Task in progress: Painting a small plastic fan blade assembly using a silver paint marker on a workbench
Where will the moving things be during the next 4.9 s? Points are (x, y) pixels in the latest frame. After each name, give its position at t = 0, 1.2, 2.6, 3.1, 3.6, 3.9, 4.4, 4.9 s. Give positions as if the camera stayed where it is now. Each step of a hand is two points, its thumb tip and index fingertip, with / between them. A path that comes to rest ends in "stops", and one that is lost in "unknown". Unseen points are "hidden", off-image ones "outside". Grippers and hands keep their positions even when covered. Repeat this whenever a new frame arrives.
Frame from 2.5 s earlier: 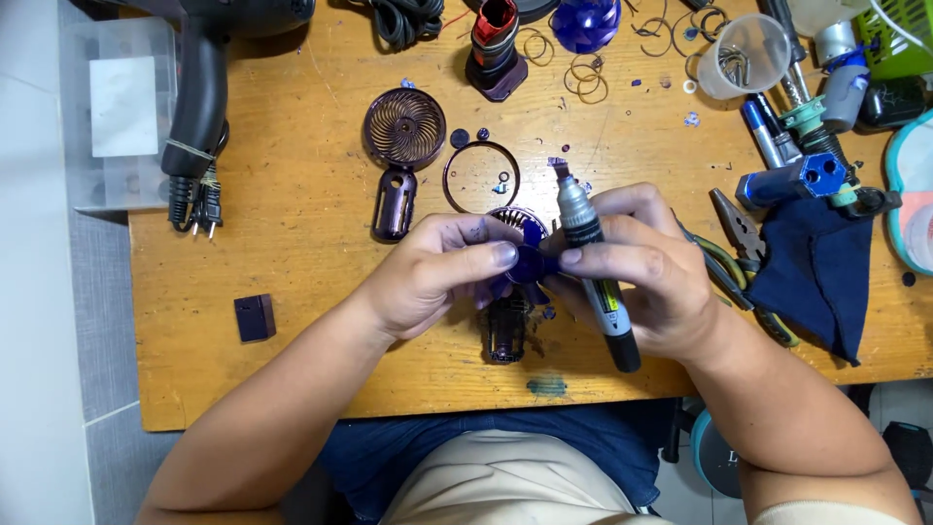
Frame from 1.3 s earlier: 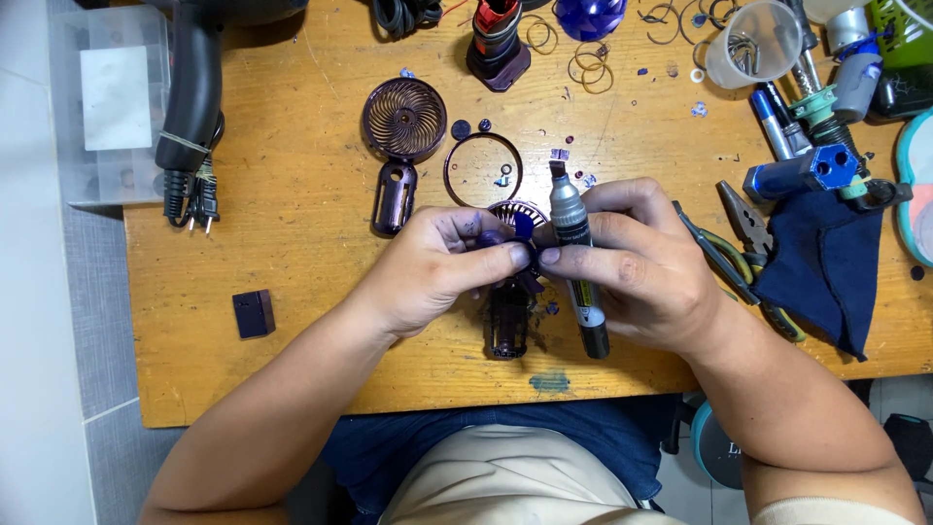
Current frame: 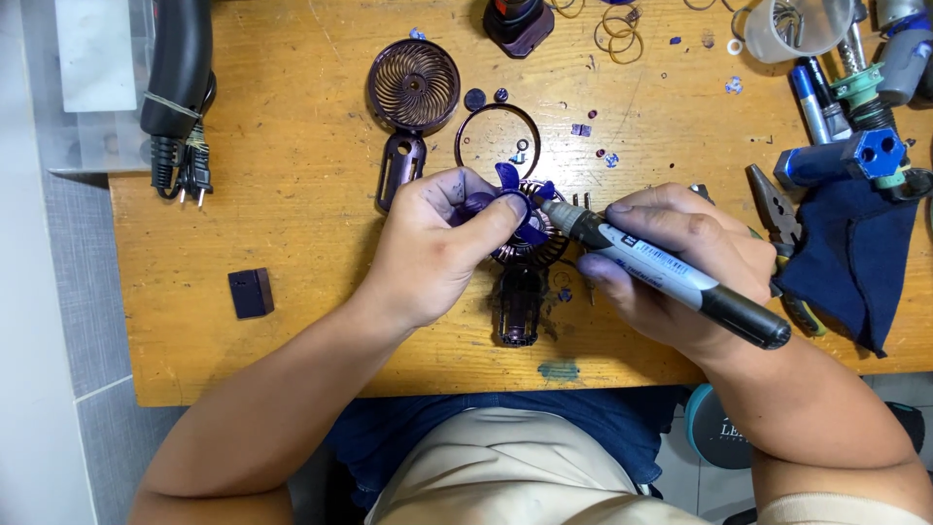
purple plastic fan blade: (512, 204) (512, 208) (508, 205) (510, 208) (512, 206) (513, 207) (509, 203) (527, 220)
silver and black marker: (663, 271) (665, 269) (654, 296) (654, 301) (670, 284) (679, 270) (703, 277) (602, 274)
left hand: (519, 202)/(518, 205) (519, 203)/(498, 218) (511, 202)/(507, 203) (513, 203)/(509, 206) (514, 200)/(510, 205) (518, 202)/(522, 203) (515, 199)/(506, 206) (531, 216)/(534, 214)
right hand: (583, 260)/(617, 216) (586, 250)/(618, 215) (576, 282)/(609, 234) (579, 286)/(612, 242) (591, 278)/(623, 226) (599, 244)/(639, 217) (644, 258)/(676, 213) (564, 278)/(569, 269)

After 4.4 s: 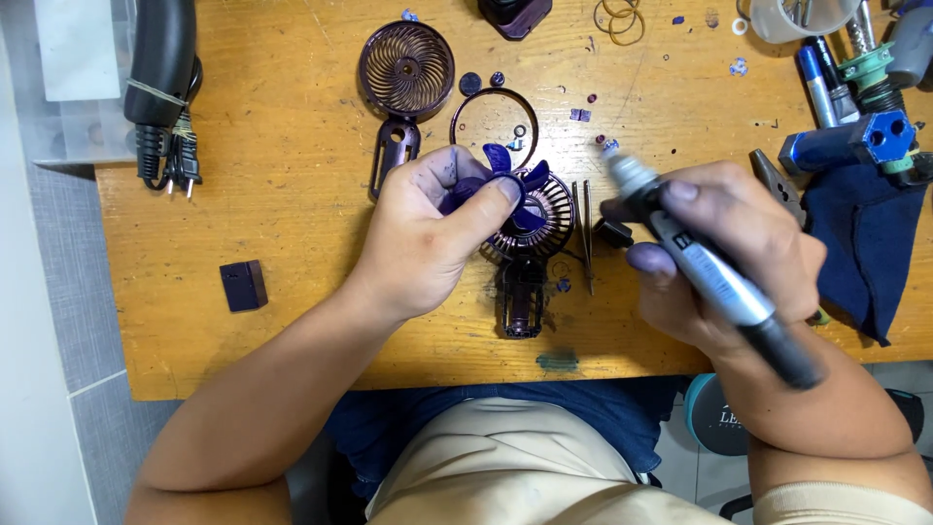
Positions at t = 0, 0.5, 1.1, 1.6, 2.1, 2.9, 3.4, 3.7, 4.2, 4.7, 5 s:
purple plastic fan blade: (506, 191) (525, 208) (526, 219) (527, 216) (532, 209) (502, 193) (504, 193) (508, 197) (510, 197) (500, 198) (503, 205)
silver and black marker: (707, 265) (601, 263) (606, 240) (599, 243) (610, 236) (685, 249) (659, 269) (666, 268) (660, 273) (699, 256) (707, 243)
left hand: (512, 186)/(503, 193) (529, 204)/(531, 202) (532, 217)/(531, 209) (535, 211)/(517, 218) (522, 206)/(520, 209) (505, 190)/(495, 200) (508, 190)/(492, 204) (513, 192)/(483, 214) (513, 193)/(482, 213) (514, 202)/(487, 208) (512, 201)/(490, 207)
right hand: (645, 246)/(679, 199) (563, 267)/(567, 258) (584, 243)/(569, 236) (584, 247)/(564, 239) (588, 242)/(571, 235) (632, 251)/(652, 209) (579, 261)/(601, 203) (575, 272)/(609, 202) (567, 265)/(605, 208) (602, 250)/(630, 193) (621, 223)/(642, 180)

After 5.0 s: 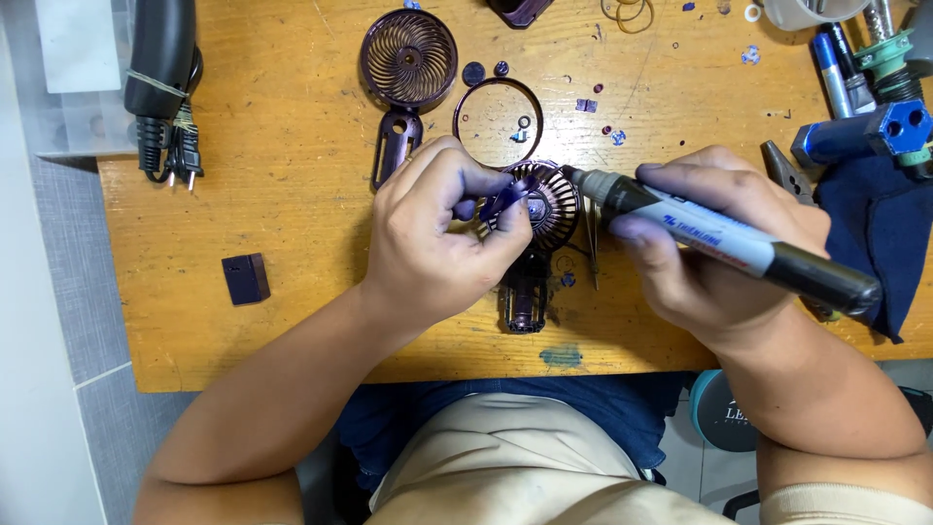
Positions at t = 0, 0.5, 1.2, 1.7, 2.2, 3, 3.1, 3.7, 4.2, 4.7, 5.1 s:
purple plastic fan blade: (506, 197) (522, 199) (515, 195) (516, 187) (507, 176) (508, 175) (510, 176) (517, 194) (525, 224) (532, 278) (530, 278)
silver and black marker: (716, 236) (712, 249) (680, 281) (697, 264) (683, 263) (659, 268) (661, 271) (731, 245) (762, 233) (738, 227) (748, 225)
left hand: (515, 193)/(492, 200) (520, 199)/(497, 200) (519, 189)/(502, 202) (518, 185)/(499, 199) (509, 174)/(498, 180) (509, 171)/(498, 182) (510, 175)/(506, 181) (518, 198)/(512, 187) (520, 226)/(514, 219) (534, 281)/(521, 276) (534, 283)/(521, 281)
right hand: (626, 216)/(649, 171) (612, 229)/(633, 184) (583, 276)/(619, 215) (598, 249)/(636, 190) (591, 251)/(630, 190) (568, 256)/(603, 196) (569, 259)/(606, 200) (636, 236)/(668, 176) (685, 253)/(679, 187) (678, 280)/(627, 232) (699, 280)/(641, 236)

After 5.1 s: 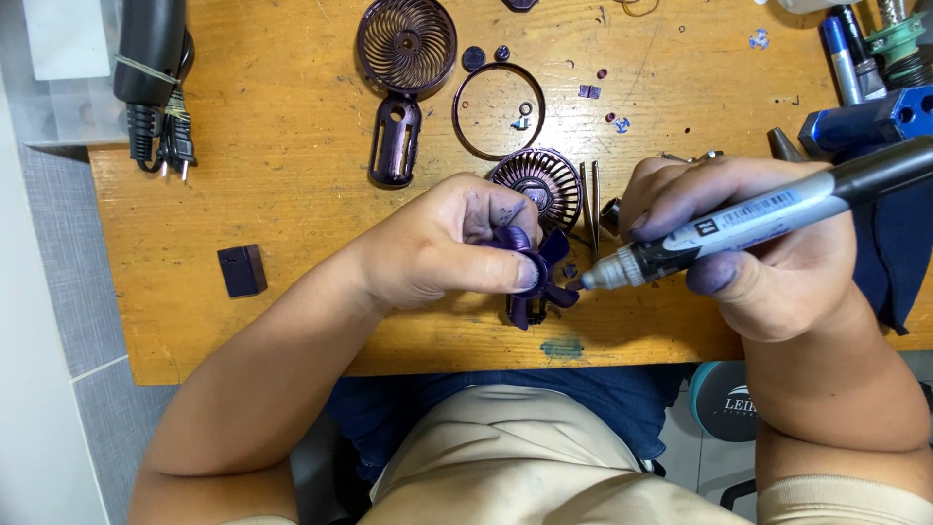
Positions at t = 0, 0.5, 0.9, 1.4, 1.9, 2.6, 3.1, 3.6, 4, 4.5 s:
purple plastic fan blade: (532, 271) (527, 206) (527, 204) (528, 195) (523, 184) (506, 171) (519, 180) (536, 205) (510, 182) (496, 190)
silver and black marker: (758, 216) (757, 288) (737, 292) (710, 304) (663, 308) (723, 282) (660, 209) (694, 180) (747, 245) (695, 278)
left hand: (536, 276)/(523, 274) (523, 211)/(527, 191) (524, 208)/(531, 197) (527, 204)/(536, 192) (524, 191)/(528, 189) (508, 168)/(498, 172) (516, 176)/(500, 179) (537, 200)/(527, 197) (515, 179)/(498, 189) (516, 192)/(488, 196)
right hand: (707, 273)/(646, 228) (654, 280)/(703, 216) (639, 281)/(685, 226) (617, 287)/(655, 228) (586, 290)/(612, 238) (631, 274)/(656, 204) (561, 231)/(636, 174) (595, 202)/(664, 139) (663, 230)/(686, 162) (596, 271)/(626, 199)

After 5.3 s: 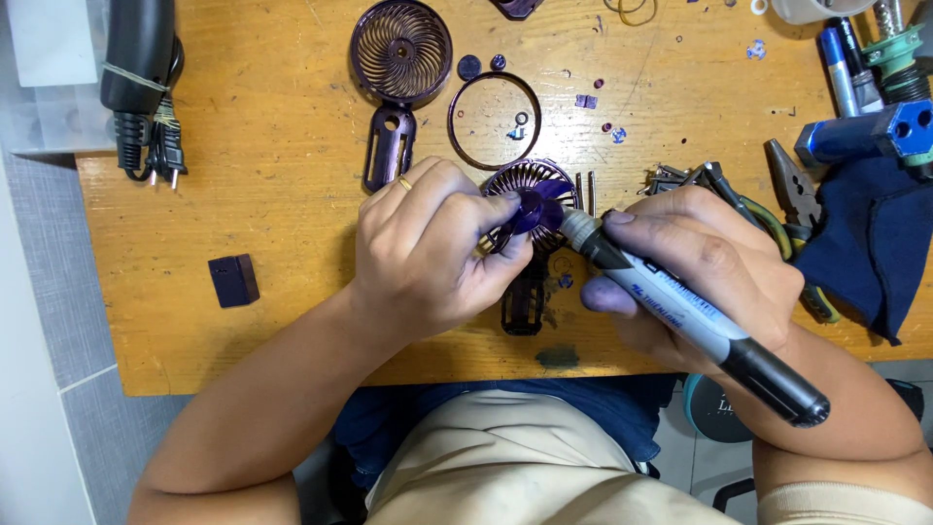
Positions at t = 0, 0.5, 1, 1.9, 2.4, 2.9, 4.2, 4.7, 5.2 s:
purple plastic fan blade: (531, 210) (523, 198) (511, 204) (503, 202) (506, 199) (506, 186) (500, 174) stops
silver and black marker: (688, 314) (765, 277) (796, 217) (765, 221) (729, 223) (669, 269) (676, 261) (667, 269) (673, 271)
left hand: (522, 215)/(499, 210) (511, 203)/(489, 196) (515, 209)/(509, 182) (510, 202)/(507, 188) (515, 202)/(509, 185) (511, 185)/(486, 195) (502, 169)/(482, 181) (506, 168)/(502, 174) (505, 172)/(496, 177)
right hand: (587, 288)/(614, 224) (663, 248)/(678, 182) (736, 240)/(684, 184) (696, 231)/(668, 184) (654, 234)/(641, 180) (585, 252)/(605, 203) (589, 232)/(619, 179) (582, 239)/(618, 186) (584, 245)/(618, 190)

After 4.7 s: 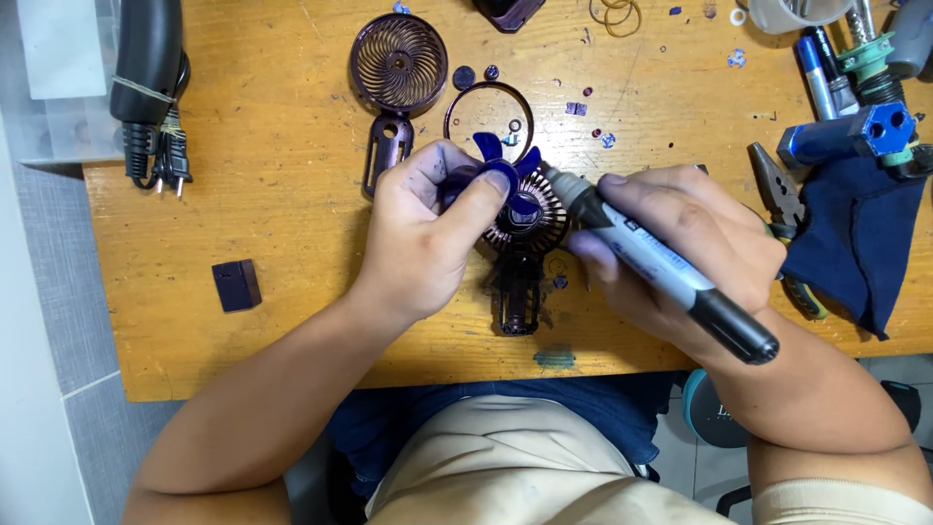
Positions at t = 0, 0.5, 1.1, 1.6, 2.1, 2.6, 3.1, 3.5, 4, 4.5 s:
purple plastic fan blade: (499, 178) (498, 177) (500, 176) (499, 178) (500, 175) (516, 190) (523, 204) (518, 203) (506, 205) (519, 198)
silver and black marker: (656, 264) (661, 266) (642, 274) (647, 271) (688, 259) (592, 247) (608, 222) (641, 211) (678, 288) (668, 291)
left hand: (502, 172)/(498, 178) (500, 176)/(492, 182) (500, 177)/(485, 190) (502, 180)/(488, 185) (500, 180)/(484, 184) (515, 189)/(511, 193) (525, 202)/(521, 195) (522, 202)/(519, 199) (505, 204)/(479, 202) (511, 200)/(488, 201)
right hand: (575, 237)/(608, 186) (577, 243)/(608, 190) (558, 259)/(583, 207) (563, 260)/(586, 212) (611, 237)/(649, 184) (551, 244)/(580, 243) (580, 218)/(598, 223) (588, 235)/(638, 199) (581, 272)/(623, 212) (576, 259)/(611, 215)

